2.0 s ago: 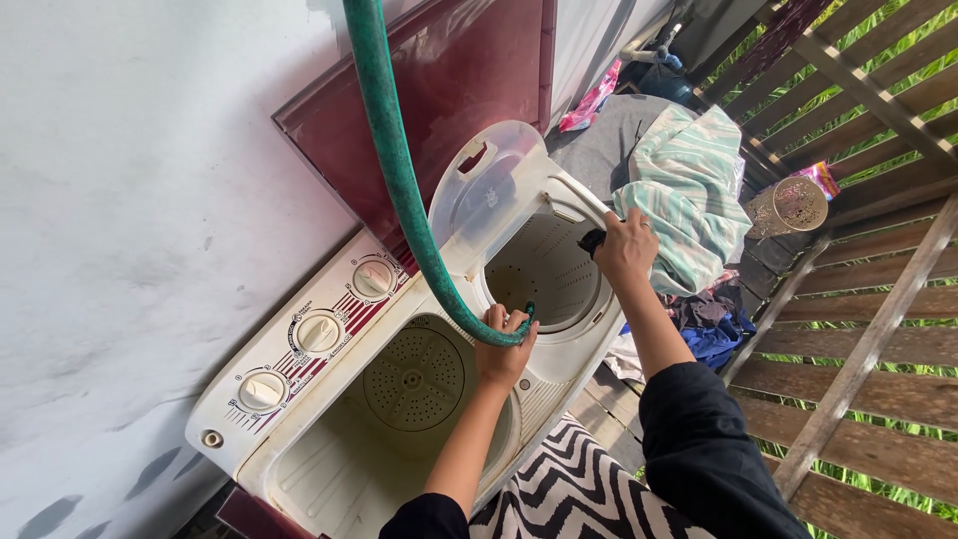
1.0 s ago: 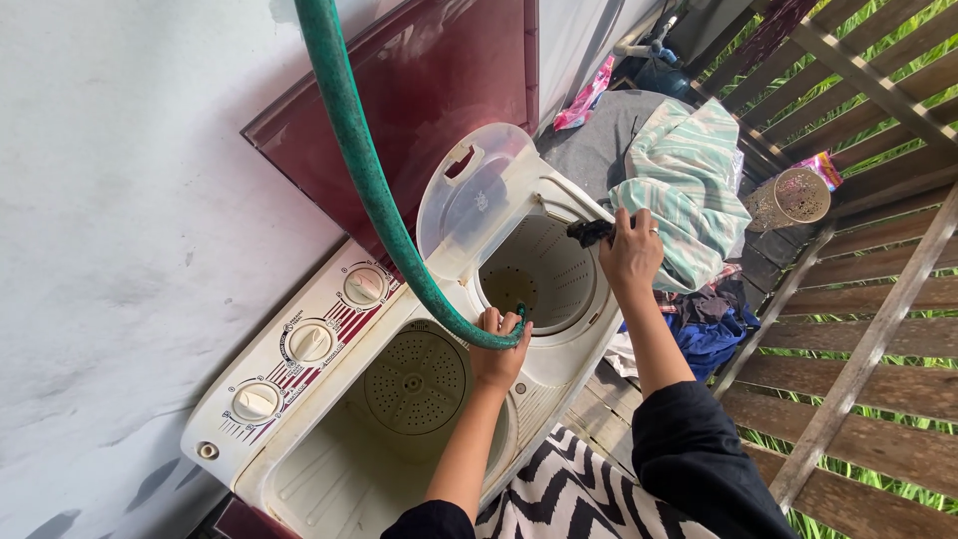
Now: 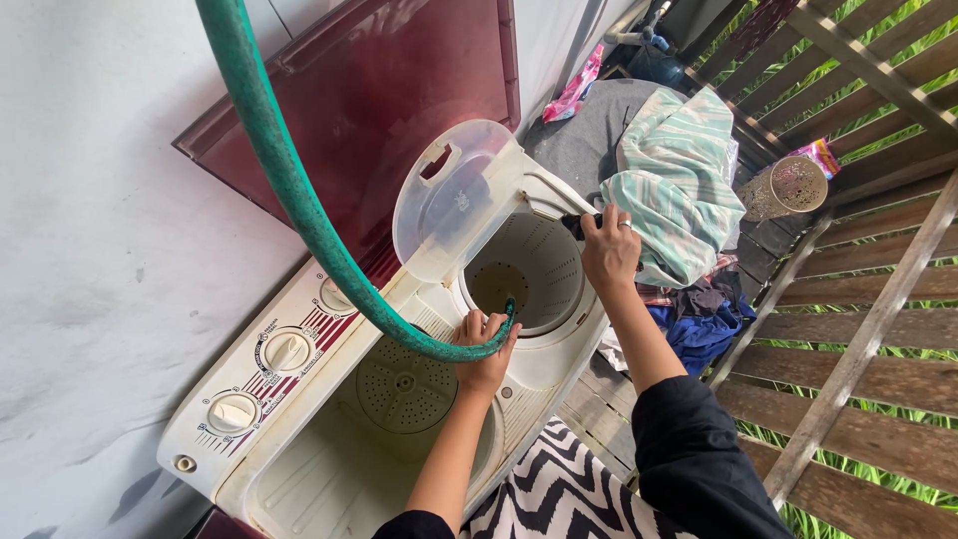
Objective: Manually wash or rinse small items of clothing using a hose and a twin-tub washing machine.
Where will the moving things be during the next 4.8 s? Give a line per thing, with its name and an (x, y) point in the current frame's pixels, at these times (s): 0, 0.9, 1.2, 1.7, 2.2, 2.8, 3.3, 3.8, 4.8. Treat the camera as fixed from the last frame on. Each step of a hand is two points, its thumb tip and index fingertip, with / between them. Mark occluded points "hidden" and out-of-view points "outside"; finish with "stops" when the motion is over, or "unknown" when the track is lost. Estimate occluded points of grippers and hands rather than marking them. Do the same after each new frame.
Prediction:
green garden hose: (299, 202) (391, 195) (335, 225) (328, 244) (332, 218) (288, 252) (251, 254) (174, 253) (124, 349)
small dark patterned cloth: (581, 226) (517, 325) (506, 321) (473, 316) (473, 295) (454, 301) (556, 300) (505, 319) (513, 351)
left hand: (519, 325)/(504, 319) (508, 324)/(493, 328) (471, 341)/(460, 343) (448, 356)/(438, 357) (447, 339)/(436, 342) (440, 337)/(430, 340) (478, 331)/(466, 334) (503, 325)/(490, 320) (511, 325)/(497, 323)
right hand: (594, 233)/(590, 225) (503, 329)/(502, 317) (513, 328)/(515, 318) (470, 327)/(460, 301) (477, 307)/(460, 289) (461, 312)/(442, 286) (559, 307)/(545, 290) (499, 318)/(479, 309) (516, 344)/(497, 350)

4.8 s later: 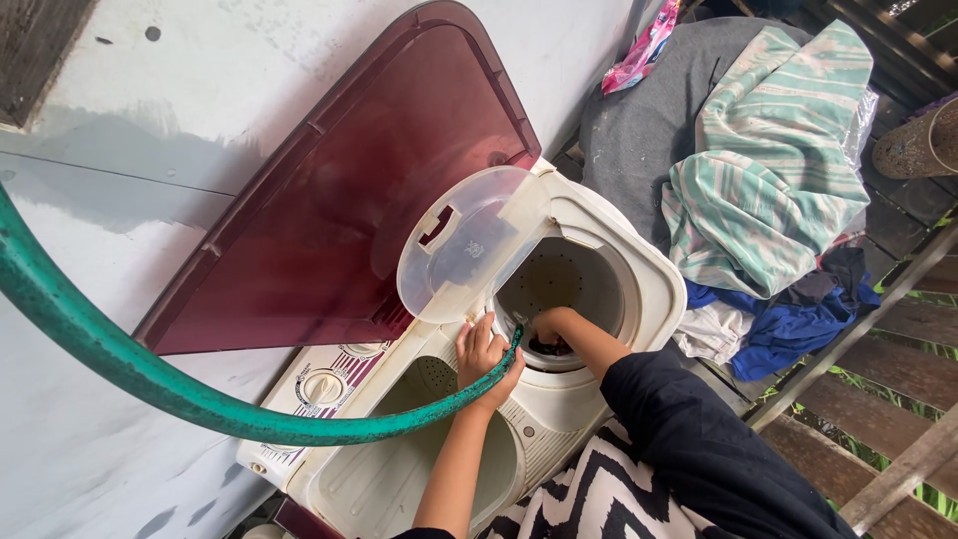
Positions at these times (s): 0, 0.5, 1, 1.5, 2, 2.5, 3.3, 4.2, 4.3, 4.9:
green garden hose: (187, 398) (176, 373) (176, 351) (197, 389) (204, 389) (206, 394) (228, 413) (227, 422) (226, 418) (220, 409)
small dark patterned cloth: (548, 344) (544, 341) (512, 309) (547, 336) (543, 343) (507, 306) (516, 328) (525, 329) (551, 342) (524, 275)
right hand: (550, 340)/(533, 342) (541, 332)/(520, 329) (515, 315)/(499, 298) (530, 337)/(518, 332) (548, 344)/(528, 341) (514, 320)/(499, 307) (522, 332)/(502, 317) (520, 330)/(501, 316) (539, 346)/(522, 334) (508, 285)/(502, 269)

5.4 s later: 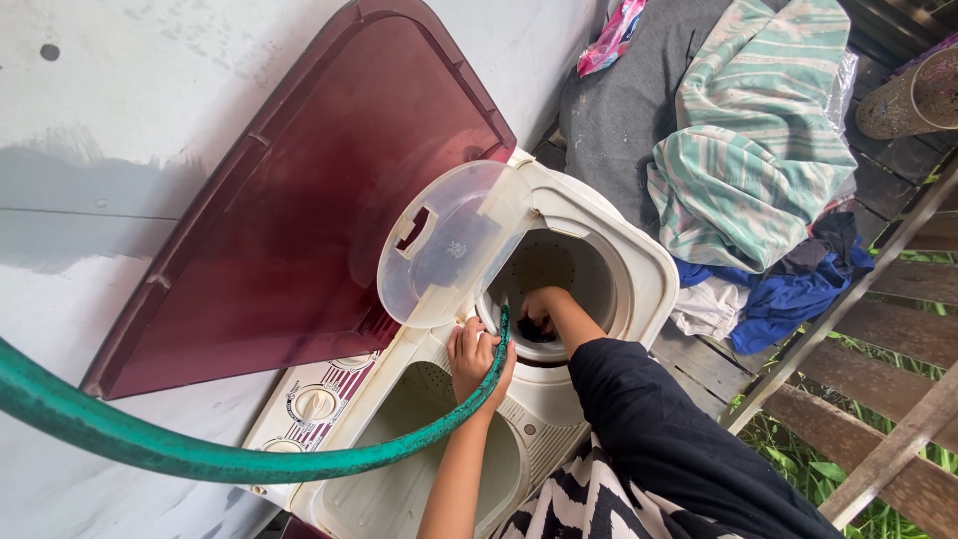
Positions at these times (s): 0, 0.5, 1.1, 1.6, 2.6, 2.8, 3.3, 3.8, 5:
green garden hose: (239, 466) (480, 422) (501, 351) (503, 349) (504, 355) (497, 375) (254, 421) (313, 317) (334, 178)
small dark patterned cloth: (534, 326) (511, 322) hidden hidden (528, 299) (530, 301) (537, 306) (524, 292) (442, 312)
left hand: (513, 344)/(496, 342) (506, 345)/(493, 348) (510, 345)/(497, 347) (510, 354)/(498, 357) (520, 336)/(505, 330) (519, 330)/(506, 325) (506, 321)/(492, 322) (479, 342)/(468, 347) (401, 374)/(401, 377)
right hand: (543, 326)/(519, 323) (517, 329)/(501, 312) (523, 267)/(525, 259) (514, 257)/(518, 248) (509, 255)/(514, 249) (521, 247)/(516, 245) (514, 307)/(515, 309) (504, 289)/(504, 280) (461, 320)/(435, 321)

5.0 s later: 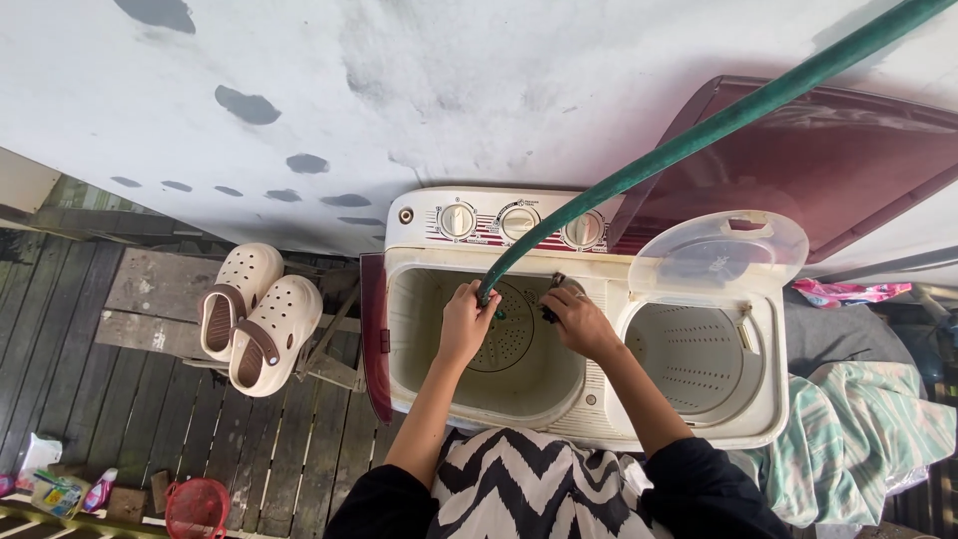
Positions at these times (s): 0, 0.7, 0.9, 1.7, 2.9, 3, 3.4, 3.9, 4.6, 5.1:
green garden hose: (674, 150) (578, 166) (575, 179) (609, 194) (627, 184) (605, 182) (558, 150) (541, 113) (612, 139) (698, 109)
small dark patterned cloth: (558, 296) (507, 354) (523, 350) (479, 356) (498, 374) (510, 352) (589, 305) (618, 292) (647, 290) (647, 290)
left hand: (499, 295)/(491, 295) (500, 311)/(490, 310) (489, 309)/(477, 311) (426, 310)/(418, 292) (472, 315)/(458, 316) (485, 310)/(471, 315) (524, 289)/(518, 289) (549, 273)/(541, 279) (578, 307)/(564, 279) (661, 307)/(679, 284)
right hand: (561, 317)/(547, 295) (504, 328)/(499, 335) (508, 329)/(513, 337) (472, 364)/(481, 339) (496, 367)/(498, 366) (512, 358)/(513, 345) (573, 322)/(590, 296) (599, 313)/(595, 303) (599, 333)/(606, 313) (670, 318)/(670, 312)

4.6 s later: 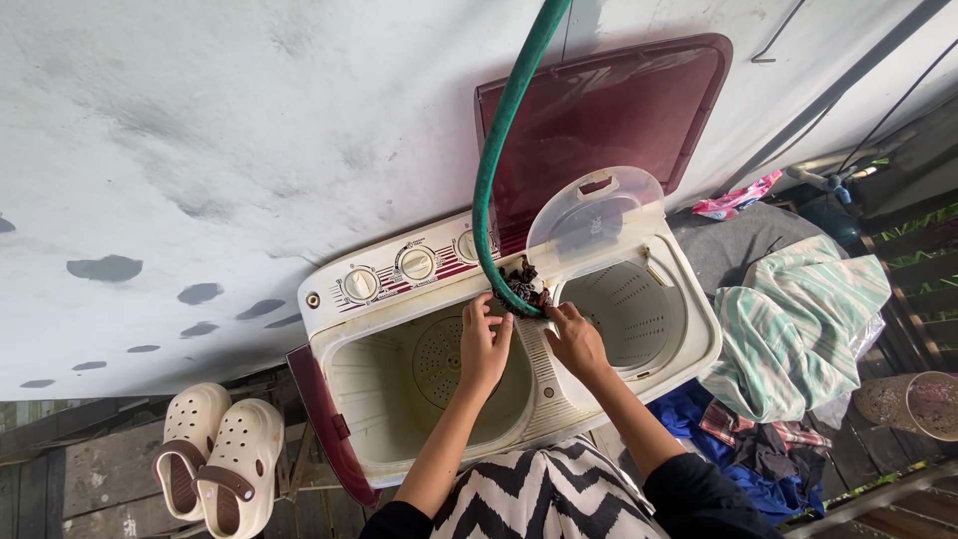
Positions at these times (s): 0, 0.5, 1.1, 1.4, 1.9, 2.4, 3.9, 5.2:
green garden hose: (491, 157) (542, 109) (535, 148) (535, 148) (535, 148) (535, 148) (535, 148) (480, 153)
small dark patterned cloth: (522, 284) (522, 284) hidden hidden hidden hidden (472, 336) (400, 352)
left hand: (510, 314)/(490, 294) (566, 288)/(569, 263) (701, 82)/(694, 38) (717, 107)/(683, 50) (732, 85)/(701, 23) (764, 39)/outside (479, 329)/(470, 314) (408, 340)/(415, 330)
right hand: (547, 329)/(546, 309) (594, 291)/(593, 287) (762, 39)/(767, 16) outside outside outside (487, 353)/(484, 329) (476, 331)/(489, 329)

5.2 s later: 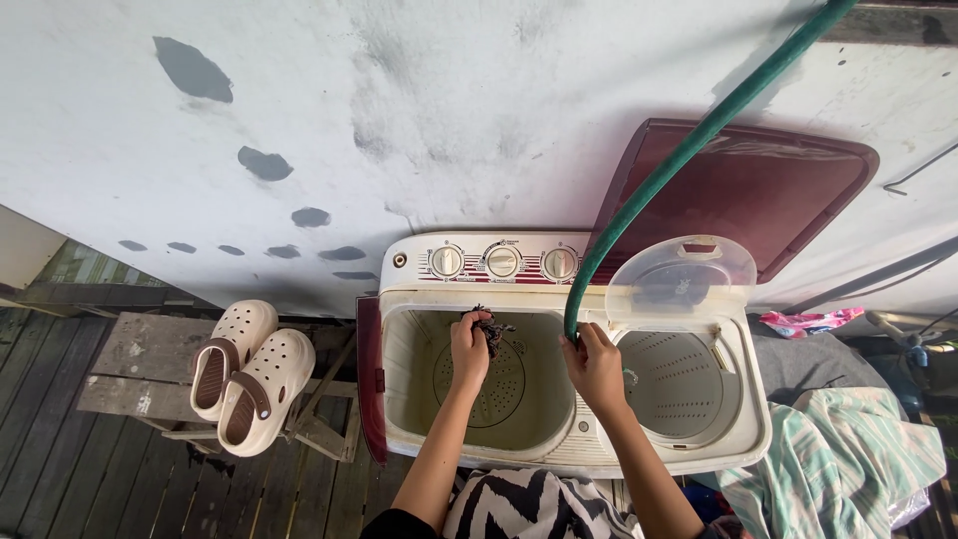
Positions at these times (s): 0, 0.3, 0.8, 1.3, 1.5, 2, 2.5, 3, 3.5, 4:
green garden hose: (681, 157) (662, 143) (712, 149) (701, 162) stops
small dark patterned cloth: (489, 329) (475, 312) (507, 290) (523, 258) (532, 246) (492, 270) (541, 254) (520, 273) (509, 324) (518, 323)
left hand: (477, 326)/(488, 318) (465, 309)/(476, 301) (498, 287)/(506, 275) (507, 274)/(508, 246) (453, 292)/(452, 272) (438, 330)/(437, 315) (475, 336)/(476, 319) (485, 340)/(486, 322) (494, 330)/(489, 321) (488, 332)/(490, 324)
right hand: (563, 337)/(576, 340) (518, 338)/(527, 332) (556, 328)/(564, 332) (532, 285)/(525, 244) (536, 271)/(532, 234) (476, 291)/(468, 279) (548, 276)/(540, 247) (525, 293)/(520, 267) (513, 319)/(506, 297) (506, 290)/(508, 303)

